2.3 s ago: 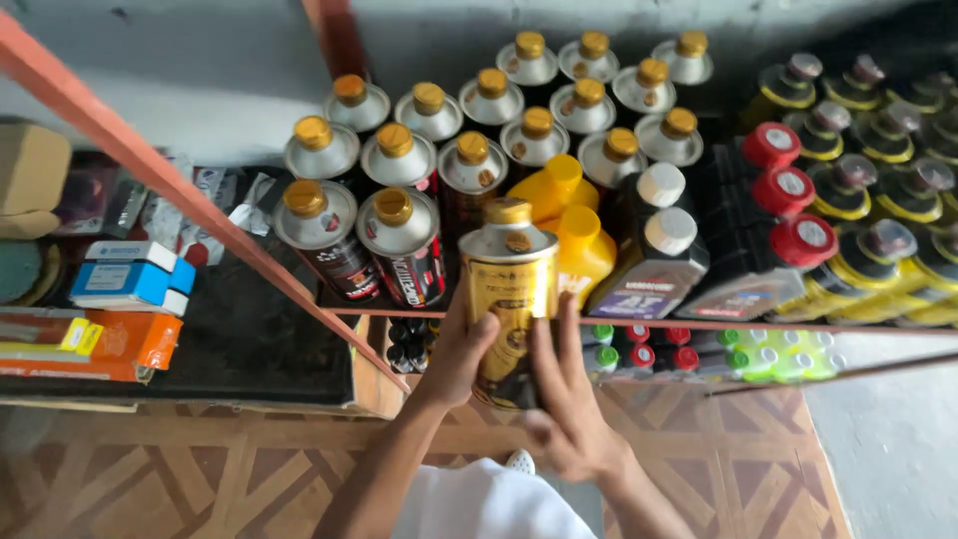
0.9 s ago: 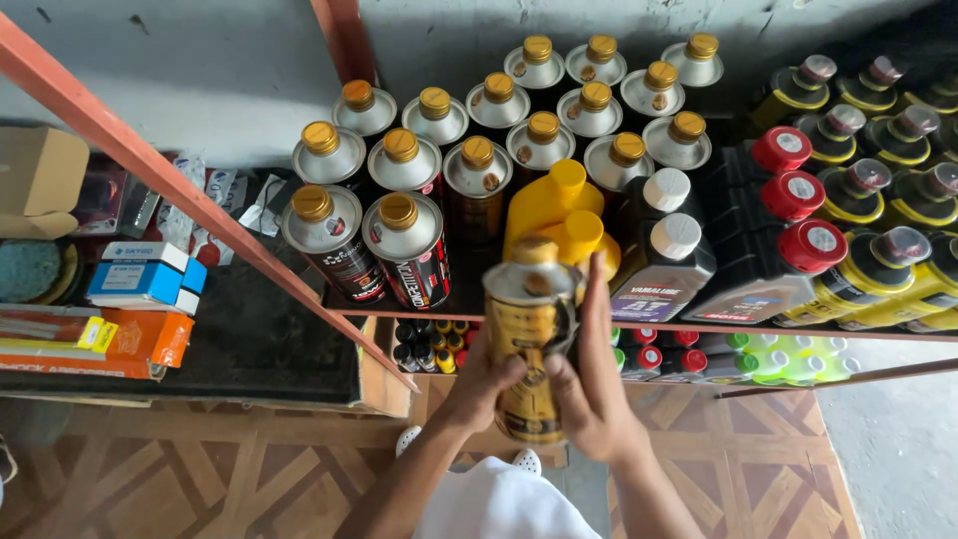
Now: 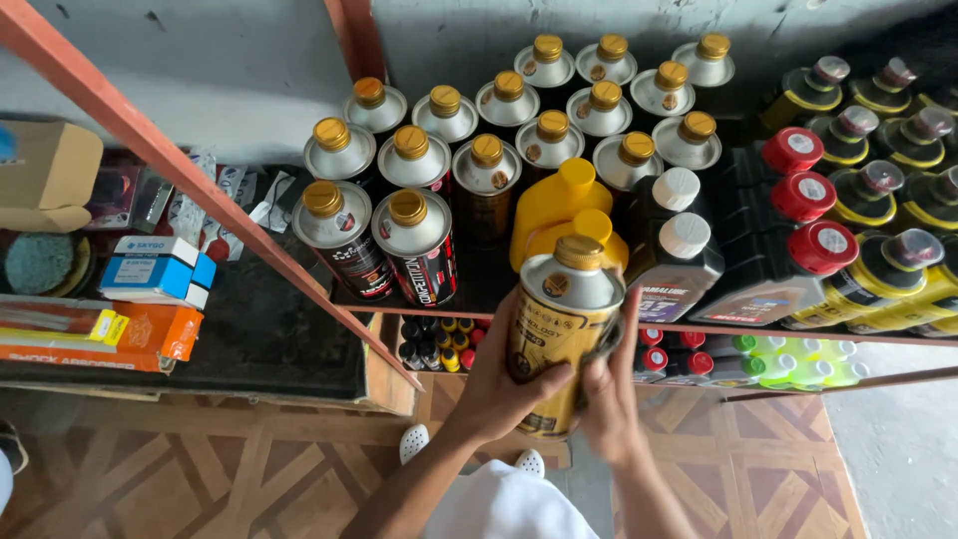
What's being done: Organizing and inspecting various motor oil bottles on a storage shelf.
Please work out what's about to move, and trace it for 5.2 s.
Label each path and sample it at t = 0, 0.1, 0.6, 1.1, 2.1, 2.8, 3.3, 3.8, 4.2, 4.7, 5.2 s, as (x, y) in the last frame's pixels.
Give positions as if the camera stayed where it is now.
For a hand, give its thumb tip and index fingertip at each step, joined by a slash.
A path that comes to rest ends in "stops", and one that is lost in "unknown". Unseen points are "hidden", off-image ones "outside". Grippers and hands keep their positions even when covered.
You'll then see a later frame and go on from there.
gold metal oil can: (560, 338) (561, 348) (559, 353) (530, 348) (537, 338) (540, 341) (575, 417) (552, 353) (525, 356) (573, 446) (504, 375)
dark grey wiping cloth: (605, 341) (613, 303) (613, 320) (562, 408) (588, 420) (642, 378) (625, 334) (584, 375) (541, 371) (558, 387) (559, 346)
left hand: (564, 373)/(541, 286) (558, 374)/(549, 298) (551, 379)/(553, 314) (533, 371)/(535, 312) (559, 384)/(522, 289) (560, 397)/(543, 302) (578, 452)/(596, 359) (579, 410)/(536, 323) (550, 392)/(496, 336) (582, 493)/(582, 391) (510, 393)/(497, 320)
right hand: (592, 361)/(627, 291) (599, 328)/(635, 246) (593, 347)/(624, 267) (554, 419)/(576, 339) (607, 394)/(563, 357) (660, 383)/(637, 341) (644, 430)/(556, 306) (560, 413)/(610, 323) (519, 459)/(536, 376) (628, 430)/(597, 364) (570, 355)/(559, 333)

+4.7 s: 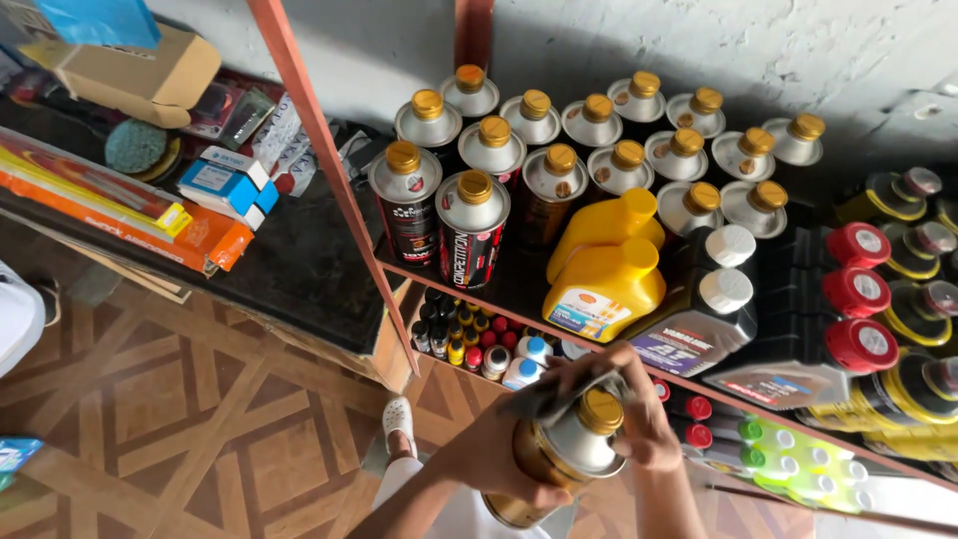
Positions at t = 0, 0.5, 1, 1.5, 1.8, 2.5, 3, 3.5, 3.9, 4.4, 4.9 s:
gold metal oil can: (557, 452) (502, 363) (464, 328) (426, 335) (459, 307) (537, 194) (527, 233) (527, 220) stops
gold metal oil can: (551, 195) (551, 195) (551, 195) (551, 195) (551, 195) (551, 195) (551, 195) (551, 195) (553, 163) (549, 171) (541, 160)
dark grey wiping cloth: (561, 386) (571, 352) (523, 315) hidden hidden hidden hidden hidden hidden hidden hidden
left hand: (556, 492)/(582, 400) (511, 383)/(517, 312) (445, 381)/(488, 310) (407, 379)/(471, 315) (443, 363)/(495, 295) (538, 258)/(533, 141) (518, 260)/(531, 155) (523, 213)/(534, 136) (536, 145)/(536, 104) (541, 132)/(514, 87) (513, 138)/(521, 125)
right hand: (618, 445)/(605, 375) (580, 364)/(575, 339) (492, 337)/(495, 275) (433, 319)/(429, 289) (470, 336)/(474, 280) (536, 210)/(544, 159) (524, 230)/(554, 200) (549, 184)/(556, 143) (551, 197)/(557, 152) (536, 191)/(560, 147) (525, 190)/(566, 156)

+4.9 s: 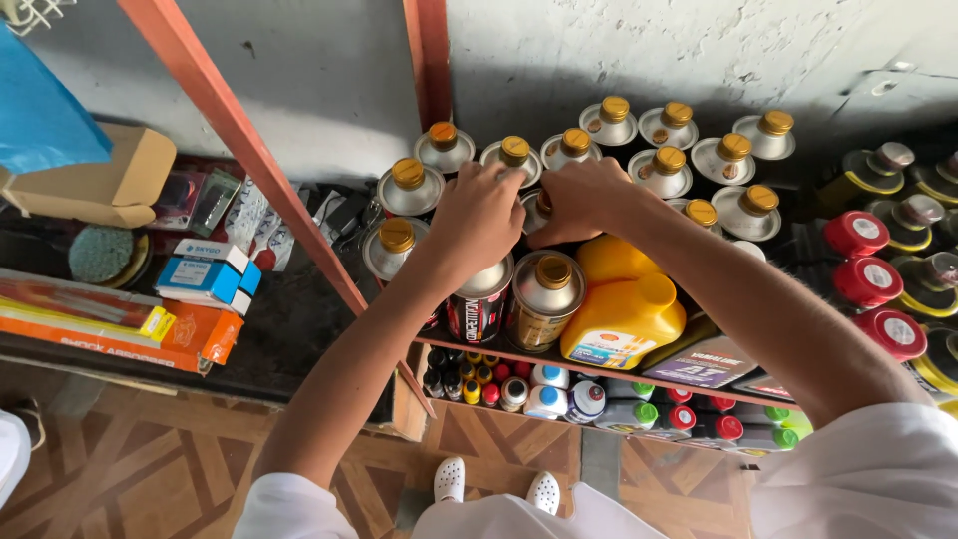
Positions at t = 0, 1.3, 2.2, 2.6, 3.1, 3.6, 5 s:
gold metal oil can: (539, 214) (653, 226) (613, 387) (579, 372) (581, 396) (571, 404) (460, 445)
dark grey wiping cloth: hidden (816, 191) (689, 353) (619, 412) (655, 448) (643, 450) (490, 494)
left hand: (512, 203)/(516, 187) (621, 329)/(597, 161) (625, 433)/(603, 360) (586, 413)/(575, 361) (582, 433)/(579, 375) (583, 440)/(561, 378) (447, 472)/(455, 401)
right hand: (531, 251)/(564, 207) (633, 285)/(807, 90) (677, 389)/(700, 350) (629, 472)/(622, 406) (637, 510)/(646, 386) (623, 520)/(633, 404) (453, 502)/(510, 406)

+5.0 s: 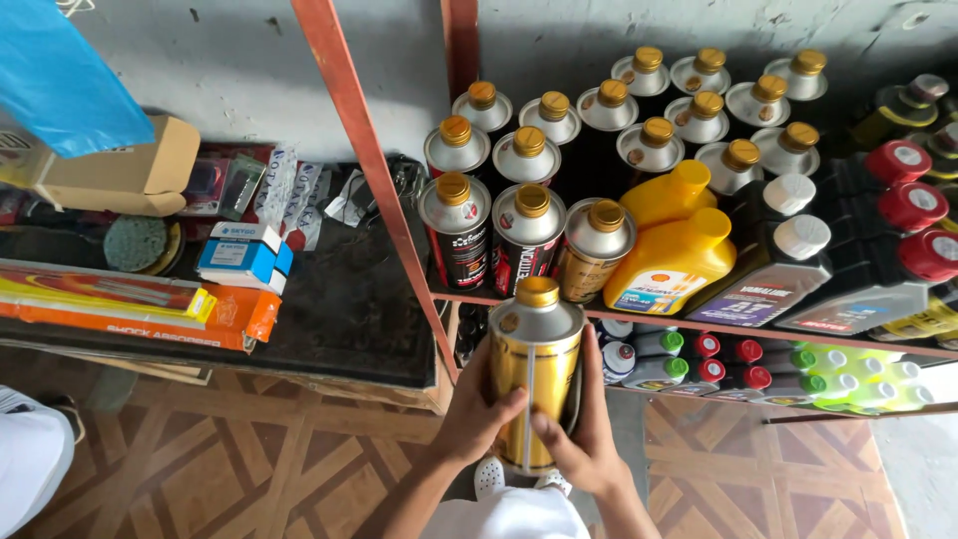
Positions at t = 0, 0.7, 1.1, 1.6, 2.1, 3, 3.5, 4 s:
gold metal oil can: (533, 374) (609, 348) (645, 338) (612, 333) (626, 363) (601, 322) (644, 324) (607, 303)
dark grey wiping cloth: (572, 412) (659, 311) (701, 364) (662, 394) (673, 310) (656, 381) (696, 311) (640, 351)
left hand: (525, 398)/(522, 336) (612, 361)/(590, 303) (641, 353)/(624, 308) (608, 337)/(597, 307) (643, 368)/(611, 313) (606, 326)/(596, 278) (651, 329)/(627, 272) (606, 304)/(588, 256)
right hand: (537, 421)/(583, 331) (622, 382)/(643, 303) (671, 401)/(695, 303) (665, 441)/(651, 377) (647, 360)/(661, 282) (633, 430)/(643, 342) (649, 360)/(708, 258) (618, 406)/(632, 326)

